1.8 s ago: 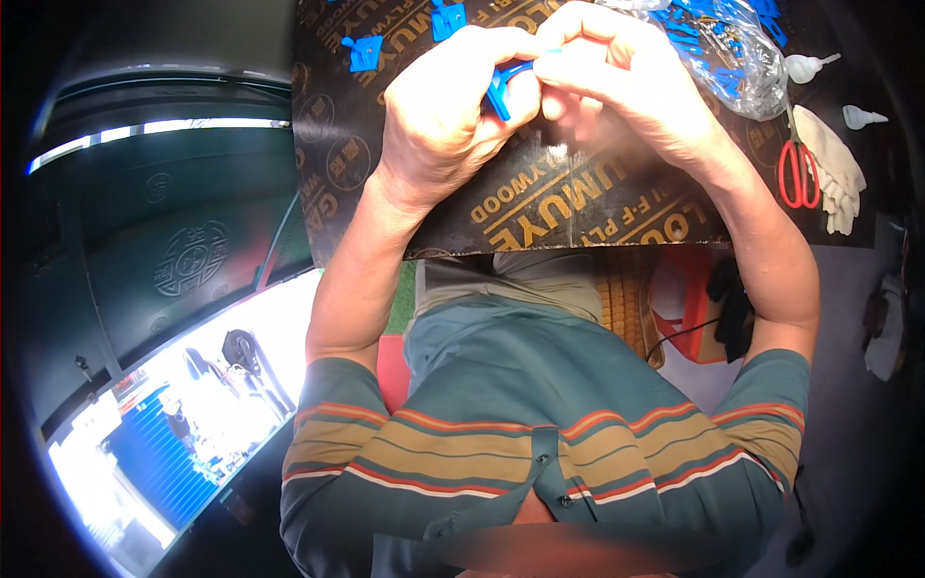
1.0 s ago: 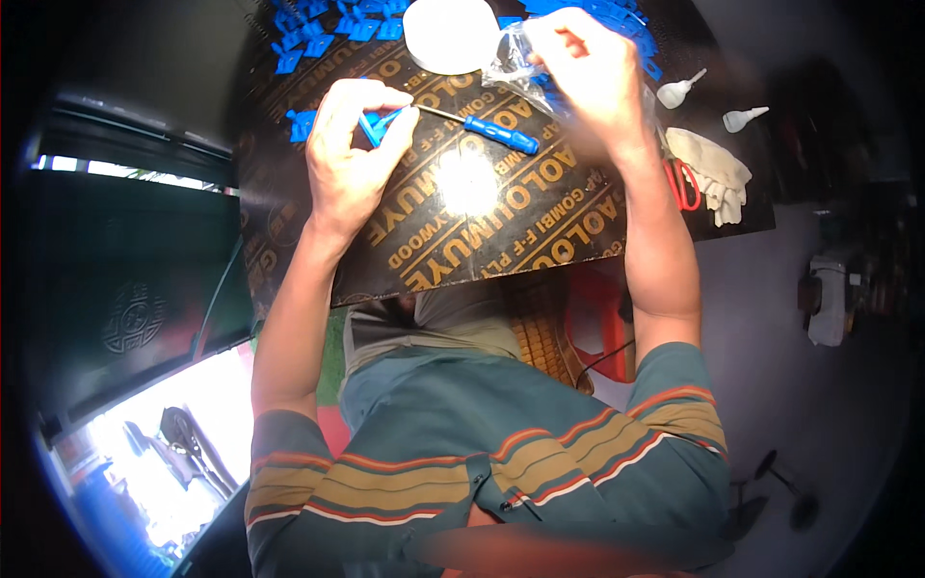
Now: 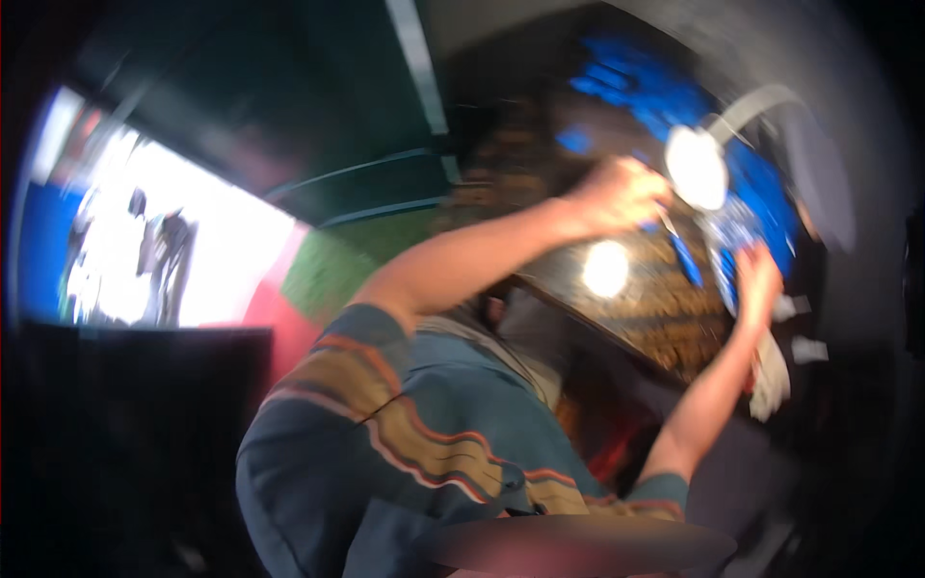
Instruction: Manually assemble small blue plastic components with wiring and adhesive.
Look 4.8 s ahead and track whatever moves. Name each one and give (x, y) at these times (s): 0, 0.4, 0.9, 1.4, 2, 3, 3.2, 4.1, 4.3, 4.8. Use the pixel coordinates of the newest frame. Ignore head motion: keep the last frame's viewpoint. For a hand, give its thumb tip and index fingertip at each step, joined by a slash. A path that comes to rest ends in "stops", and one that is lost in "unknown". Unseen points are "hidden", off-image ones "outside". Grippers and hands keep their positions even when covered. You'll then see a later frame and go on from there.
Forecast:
left hand: (662, 214)/(660, 204) (649, 211)/(648, 204) (657, 198)/(657, 190) (668, 208)/(672, 197) (658, 217)/(670, 203) (667, 215)/(681, 204) stops
right hand: (744, 253)/(749, 252) (737, 249)/(740, 248) (760, 233)/(764, 234) (690, 213)/(688, 199) (685, 222)/(684, 207) (685, 224)/(686, 208) stops

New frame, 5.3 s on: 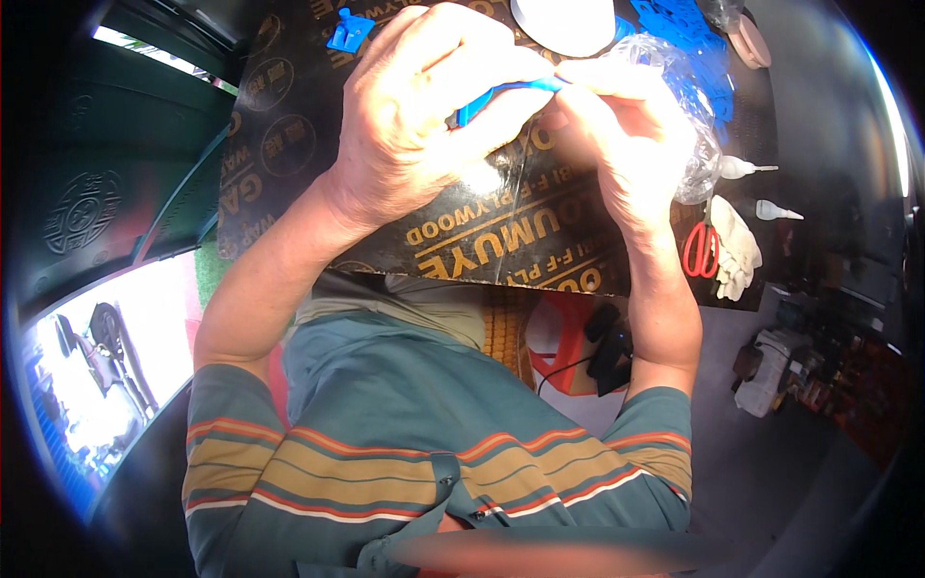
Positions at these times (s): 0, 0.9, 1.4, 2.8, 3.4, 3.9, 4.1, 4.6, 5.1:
small blue plastic cap: (556, 84) (556, 89) (549, 86) (535, 78) (531, 79) (532, 79) (531, 77) (535, 79) (542, 80)
left hand: (521, 96)/(543, 75) (483, 76)/(510, 65) (510, 92)/(537, 73) (502, 82)/(524, 64) (504, 83)/(530, 66) (505, 86)/(528, 68) (505, 88)/(528, 68) (507, 86)/(526, 64) (509, 87)/(522, 48)
right hand: (559, 102)/(561, 65) (552, 106)/(564, 70) (555, 97)/(553, 66) (560, 94)/(530, 75) (563, 84)/(526, 70) (560, 83)/(525, 72) (558, 83)/(520, 75) (559, 83)/(525, 74) (569, 84)/(529, 66)

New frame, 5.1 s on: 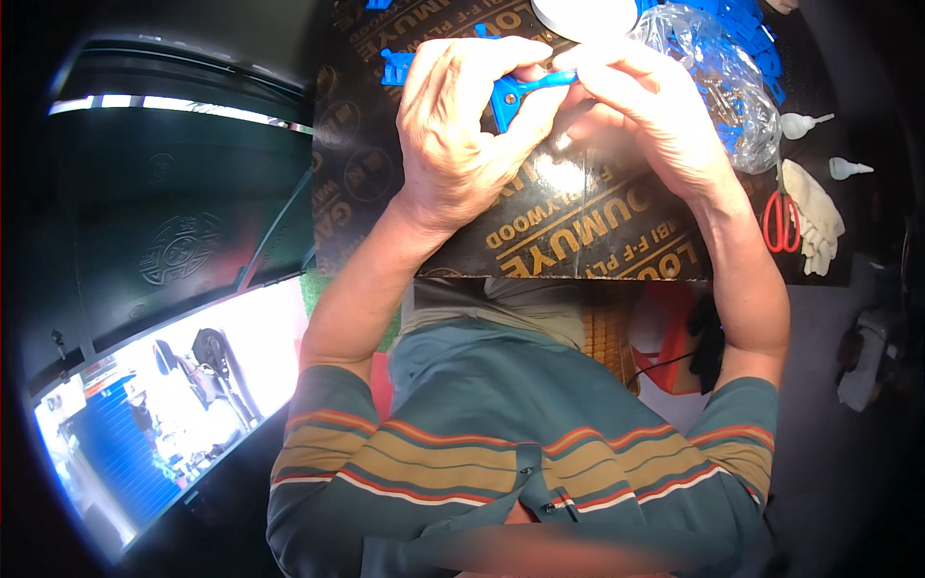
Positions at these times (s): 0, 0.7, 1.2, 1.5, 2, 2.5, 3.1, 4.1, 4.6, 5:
blue plastic bracket with stem: (513, 95) (518, 98) (518, 98) (516, 99) (514, 104) (516, 108) (518, 113) (512, 101) (524, 108) (532, 106)
small blue plastic cap: (568, 77) (574, 75) (574, 77) (574, 77) (573, 76) (570, 77) hidden (551, 51) (559, 62) (568, 53)
left hand: (543, 89)/(536, 53) (546, 91)/(542, 71) (543, 91)/(539, 73) (546, 90)/(547, 67) (546, 91)/(550, 68) unknown
right hand: (590, 74)/(555, 66) (590, 75)/(554, 64) (592, 76)/(559, 71) (588, 78)/(561, 76) (589, 77)/(563, 72) (588, 78)/(565, 71) (561, 88)/(558, 71) (562, 83)/(553, 42) (572, 68)/(565, 49) (583, 59)/(570, 54)

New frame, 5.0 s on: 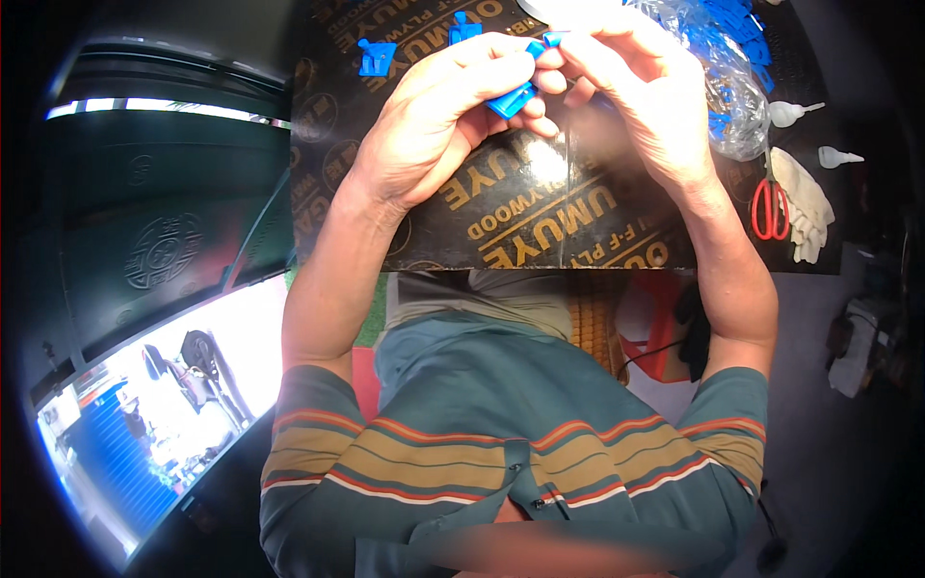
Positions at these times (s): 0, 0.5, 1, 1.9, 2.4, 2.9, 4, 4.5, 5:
blue plastic bracket with stem: (515, 92) (514, 96) (497, 70) (508, 81) (511, 86) (516, 87) (515, 84) (506, 75) (497, 77)
small blue plastic cap: (552, 39) (557, 38) (576, 39) (582, 47) (592, 56) (599, 47) (593, 48) (566, 55) (558, 54)
left hand: (502, 55)/(541, 58) (510, 57)/(541, 56) (533, 72)/(544, 51) (546, 91)/(555, 65) (546, 102)/(553, 68) (547, 112)/(550, 80) (547, 107)/(555, 72) (544, 89)/(550, 58) (536, 76)/(537, 48)
right hand: (567, 44)/(553, 40) (570, 35)/(555, 48) (598, 39)/(556, 39) (605, 42)/(564, 42) (605, 47)/(563, 53) (617, 42)/(571, 47) (617, 46)/(570, 51) (587, 55)/(560, 50) (573, 66)/(560, 40)

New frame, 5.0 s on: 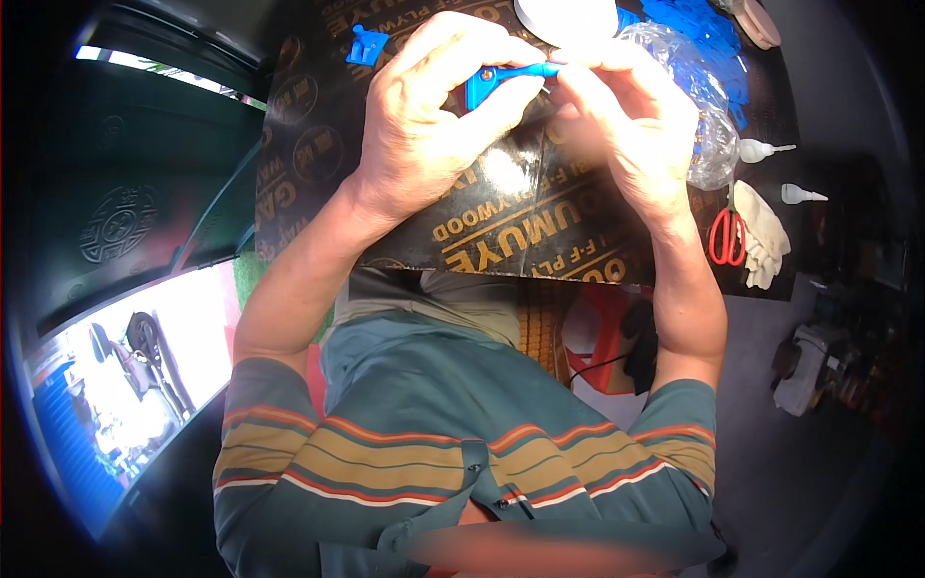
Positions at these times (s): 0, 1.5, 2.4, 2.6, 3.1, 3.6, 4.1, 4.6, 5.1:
blue plastic bracket with stem: (488, 82) (491, 89) (477, 79) (477, 84) (484, 83) (471, 88) (484, 96) (489, 93) (476, 83)
left hand: (526, 87)/(535, 61) (520, 82)/(531, 57) (497, 81)/(506, 58) (499, 79)/(513, 59) (505, 82)/(516, 53) (494, 76)/(512, 62) (467, 55)/(510, 75) (473, 55)/(514, 76) (497, 85)/(503, 59)

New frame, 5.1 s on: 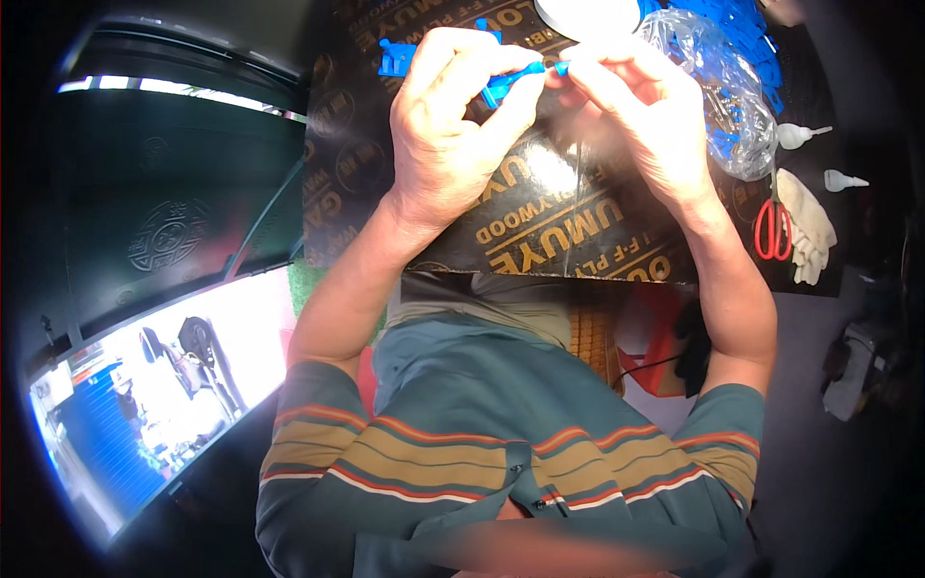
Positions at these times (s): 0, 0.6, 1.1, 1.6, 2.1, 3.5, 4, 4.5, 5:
blue plastic bracket with stem: (503, 87) (512, 99) (511, 102) (510, 104) (509, 104) (506, 98) (505, 99) (503, 100) (494, 93)
small blue plastic cap: (561, 68) (557, 71) (553, 71) (552, 73) (551, 73) (552, 70) (551, 72) (546, 73) (528, 74)
left hand: (525, 87)/(526, 61) (528, 86)/(531, 64) (539, 87)/(543, 66) (540, 89)/(545, 68) (540, 89)/(545, 68) (540, 88)/(545, 68) (539, 88)/(544, 67) (539, 90)/(541, 69) (524, 87)/(528, 68)
right hand: (576, 76)/(563, 59) (573, 74)/(553, 61) (568, 78)/(550, 63) (558, 68)/(553, 76) (557, 74)/(555, 77) (560, 72)/(553, 73) (560, 74)/(551, 72) (555, 78)/(552, 76) (548, 77)/(538, 70)

